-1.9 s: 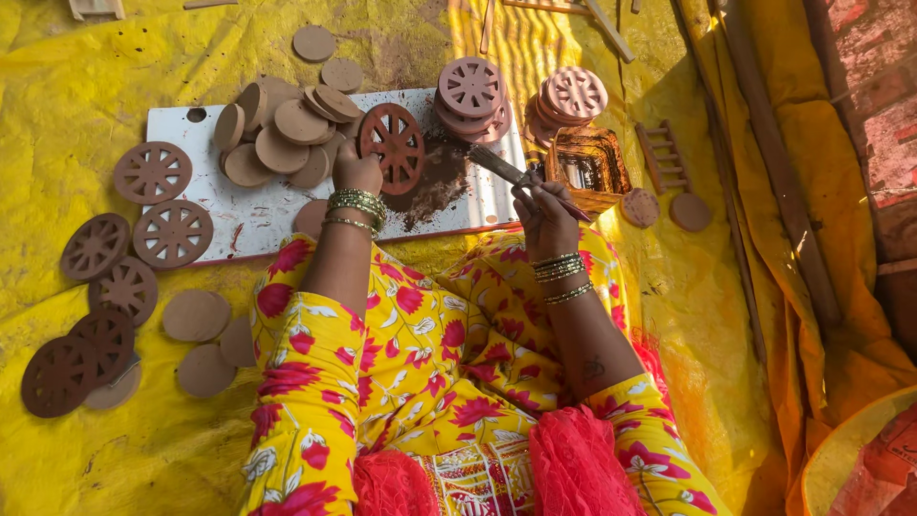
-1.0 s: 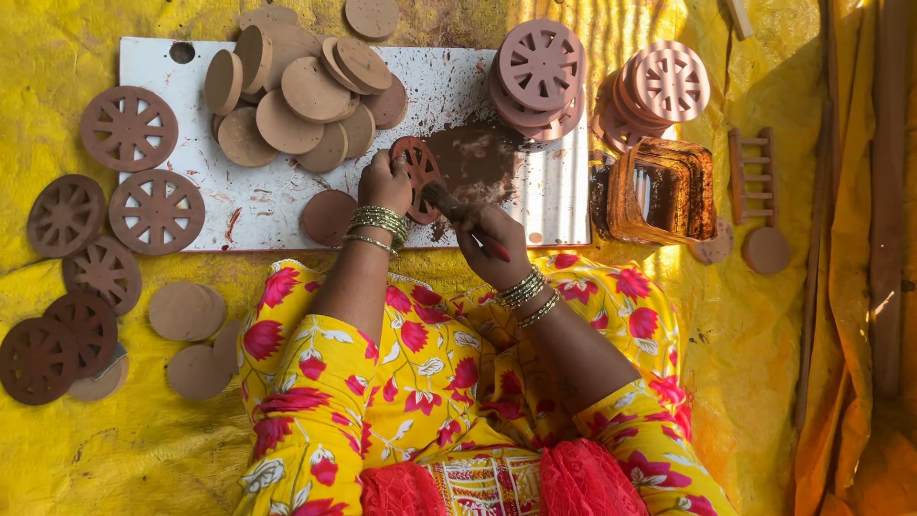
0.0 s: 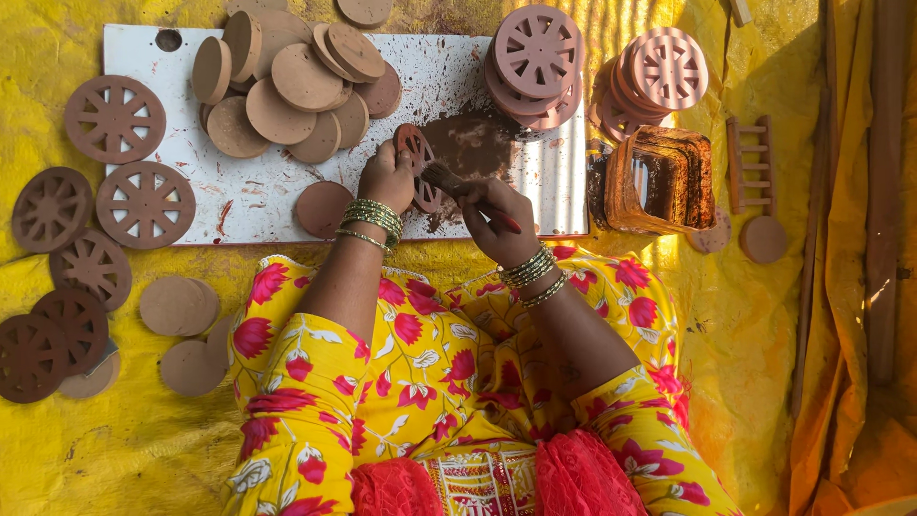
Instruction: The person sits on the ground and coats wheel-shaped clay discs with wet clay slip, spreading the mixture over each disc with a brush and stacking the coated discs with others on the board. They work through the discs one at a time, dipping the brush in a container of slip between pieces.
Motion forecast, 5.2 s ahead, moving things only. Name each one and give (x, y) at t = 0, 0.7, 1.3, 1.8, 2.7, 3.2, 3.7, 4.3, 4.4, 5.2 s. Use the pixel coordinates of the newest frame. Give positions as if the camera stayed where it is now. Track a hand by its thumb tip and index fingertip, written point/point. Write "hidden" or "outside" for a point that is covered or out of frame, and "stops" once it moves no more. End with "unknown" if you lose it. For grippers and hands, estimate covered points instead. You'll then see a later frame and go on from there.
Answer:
red-handled paintbrush: (470, 198) (470, 195) (471, 190) (492, 172) (473, 165) (475, 168) (471, 170) (465, 178) (455, 185) (481, 170)
left hand: (406, 151)/(401, 151) (408, 151)/(407, 154) (410, 152)/(394, 144) (406, 166)/(402, 137) (411, 165)/(408, 127) (413, 166)/(412, 131) (408, 166)/(410, 134) (403, 159)/(401, 131) stops
right hand: (462, 204)/(470, 199) (465, 201)/(471, 196) (467, 197)/(475, 194) (490, 175)/(498, 172) (468, 172)/(469, 160) (472, 175)/(473, 166) (471, 177)/(471, 166) (462, 195)/(452, 181) (460, 203)/(449, 189) (478, 184)/(472, 174)

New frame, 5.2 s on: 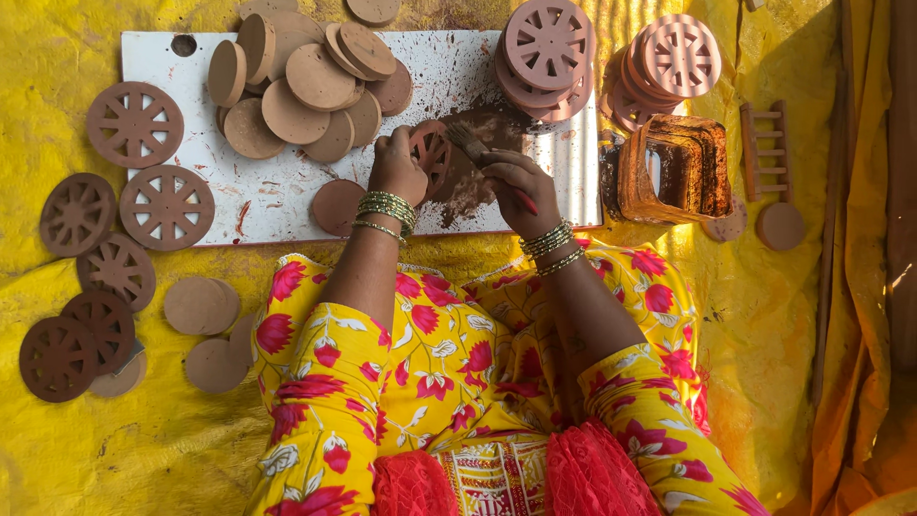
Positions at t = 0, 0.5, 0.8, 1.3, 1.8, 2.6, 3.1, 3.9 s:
brown spoked wheel disc: (430, 158) (430, 153) (425, 145) (434, 135) (440, 130) (433, 134) (418, 144) (433, 143)
red-handled paintbrush: (491, 166) (468, 184) (473, 177) (473, 156) (468, 153) (474, 172) (465, 185) (484, 162)
left hand: (412, 162)/(410, 133) (421, 153)/(410, 129) (428, 150)/(419, 134) (427, 141)/(429, 119) (433, 140)/(439, 119) (427, 143)/(428, 111) (413, 152)/(400, 124) (426, 147)/(421, 137)
right hand: (489, 179)/(483, 170) (472, 206)/(459, 194) (473, 192)/(472, 174) (470, 166)/(471, 151) (466, 161)/(467, 150) (470, 179)/(470, 168) (464, 194)/(462, 184) (481, 173)/(482, 156)

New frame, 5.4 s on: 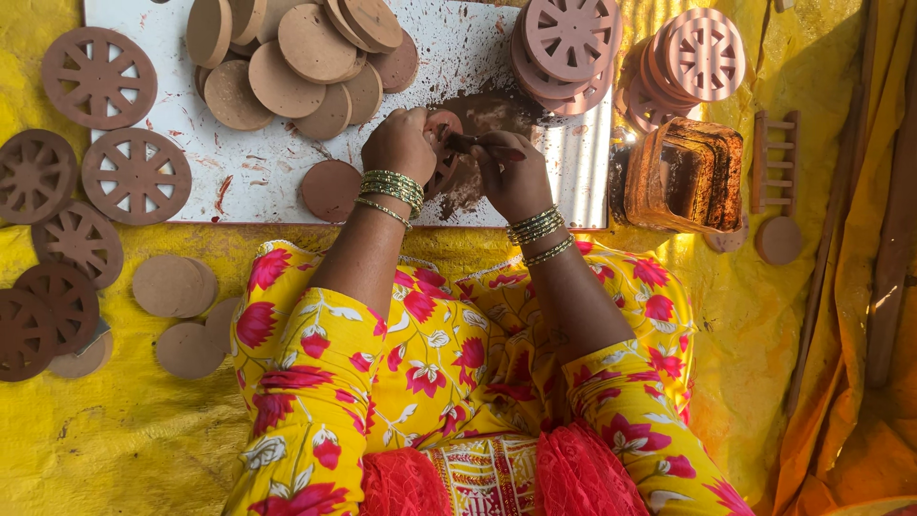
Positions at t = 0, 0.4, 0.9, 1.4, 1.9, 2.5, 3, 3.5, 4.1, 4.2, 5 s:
brown spoked wheel disc: (441, 148) (429, 141) (435, 123) (444, 122) (438, 120) (435, 124) (431, 133) (433, 129) (422, 130) (426, 128) (416, 140)
red-handled paintbrush: (484, 146) (485, 161) (478, 160) (476, 162) (473, 159) (464, 172) (486, 157) (494, 151) (503, 143) (493, 141) (517, 140)
left hand: (430, 135)/(424, 125) (426, 128)/(419, 117) (428, 126)/(436, 117) (435, 130)/(445, 121) (427, 129)/(430, 115) (423, 127)/(425, 112) (419, 123)/(422, 108) (416, 122)/(418, 101) (412, 125)/(414, 104) (414, 125)/(417, 104) (401, 133)/(396, 102)
right hand: (477, 149)/(483, 139) (485, 175)/(482, 163) (479, 175)/(474, 160) (474, 174)/(471, 160) (464, 170)/(465, 155) (460, 190)/(457, 172) (482, 157)/(482, 152) (496, 147)/(492, 144) (511, 138)/(503, 137) (502, 134)/(495, 133) (521, 133)/(518, 132)

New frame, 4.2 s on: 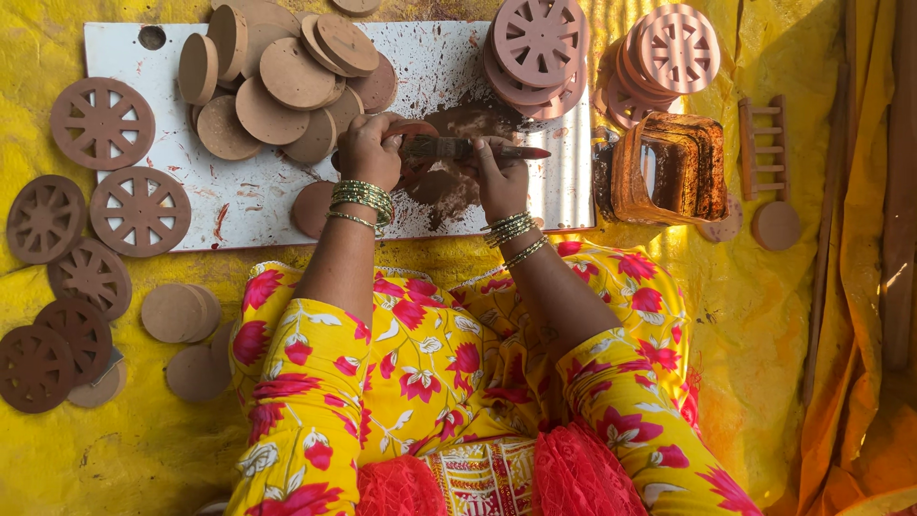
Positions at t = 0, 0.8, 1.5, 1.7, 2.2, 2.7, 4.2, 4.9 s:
red-handled paintbrush: (474, 149) (498, 146) (452, 170) (459, 165) (454, 161) (459, 156) (473, 161) (453, 178)
left hand: (397, 140)/(398, 120) (386, 149)/(379, 120) (407, 128)/(405, 112) (415, 134)/(416, 119) (416, 134)/(418, 119) (416, 134)/(420, 120) (401, 155)/(393, 140) (399, 155)/(389, 139)
right hand: (482, 142)/(476, 141) (501, 139)/(499, 138) (455, 184)/(448, 173) (459, 180)/(452, 170) (455, 177)/(448, 164) (458, 171)/(453, 163) (473, 173)/(473, 159) (464, 197)/(448, 189)

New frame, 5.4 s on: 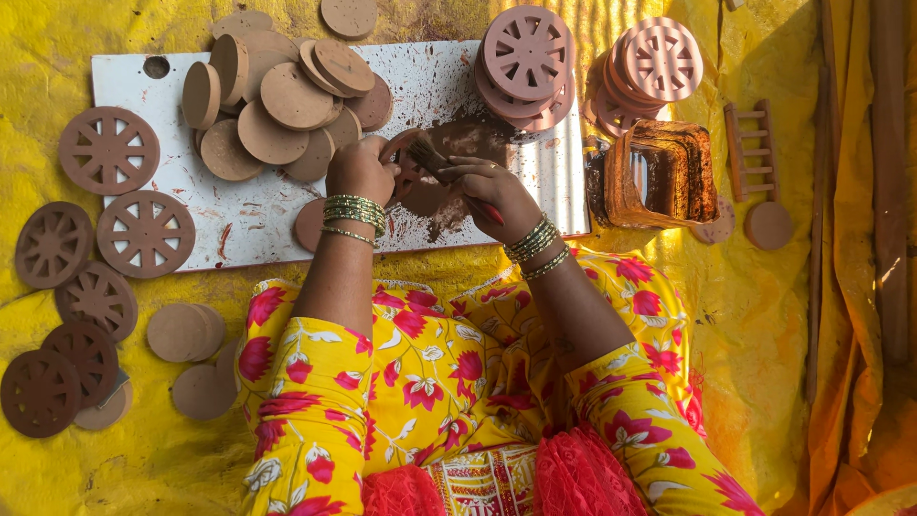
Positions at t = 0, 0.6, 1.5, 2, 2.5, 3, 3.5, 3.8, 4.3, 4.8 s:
red-handled paintbrush: (454, 179) (448, 189) (470, 171) (468, 177) (465, 173) (473, 165) (464, 175) (454, 182) (470, 160) (458, 168)
left hand: (397, 168)/(389, 152) (401, 166)/(391, 154) (388, 165)/(382, 149) (396, 164)/(396, 145) (400, 164)/(402, 145) (377, 158)/(371, 140) (378, 155)/(370, 122) (391, 160)/(380, 126) (404, 166)/(404, 134) (410, 167)/(413, 137)
right hand: (464, 202)/(453, 194) (452, 209)/(456, 207) (463, 183)/(480, 182) (459, 183)/(474, 186) (456, 184)/(472, 183) (478, 170)/(476, 167) (466, 178)/(463, 181) (455, 191)/(459, 196) (460, 168)/(466, 153) (451, 175)/(455, 162)

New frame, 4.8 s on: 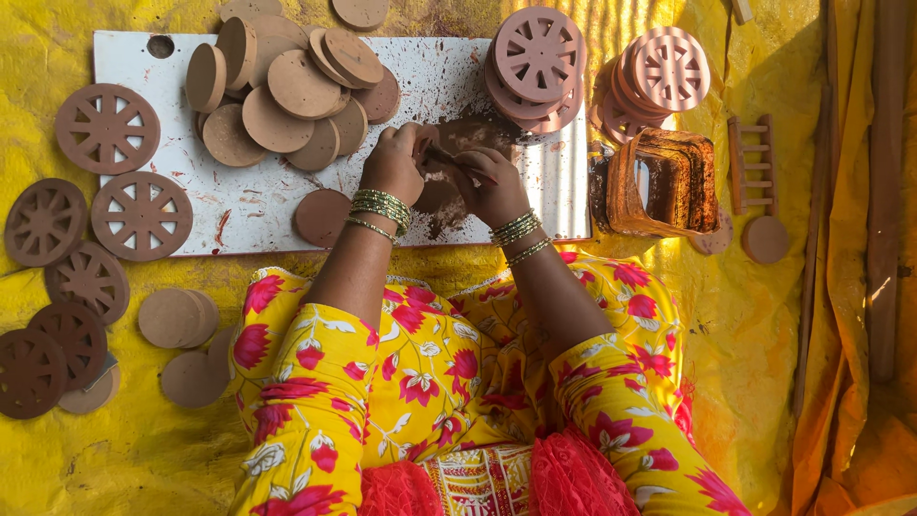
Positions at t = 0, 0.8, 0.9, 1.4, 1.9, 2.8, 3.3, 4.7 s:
brown spoked wheel disc: (426, 143) (414, 146) (408, 151) (395, 165) (396, 160) (410, 153) (403, 153) (433, 147)
red-handled paintbrush: (461, 165) (455, 170) (456, 169) (446, 186) (442, 200) (455, 189) (479, 188) (459, 204)
left hand: (414, 162)/(418, 132) (397, 158)/(403, 126) (390, 153)/(394, 121) (384, 150)/(374, 123) (392, 156)/(379, 121) (401, 156)/(383, 121) (390, 148)/(376, 125) (413, 153)/(421, 112)
right hand: (454, 172)/(459, 158) (449, 175)/(452, 162) (450, 178)/(455, 164) (445, 195)/(449, 183) (441, 213)/(437, 199) (455, 197)/(453, 185) (479, 192)/(476, 184) (448, 212)/(449, 199)

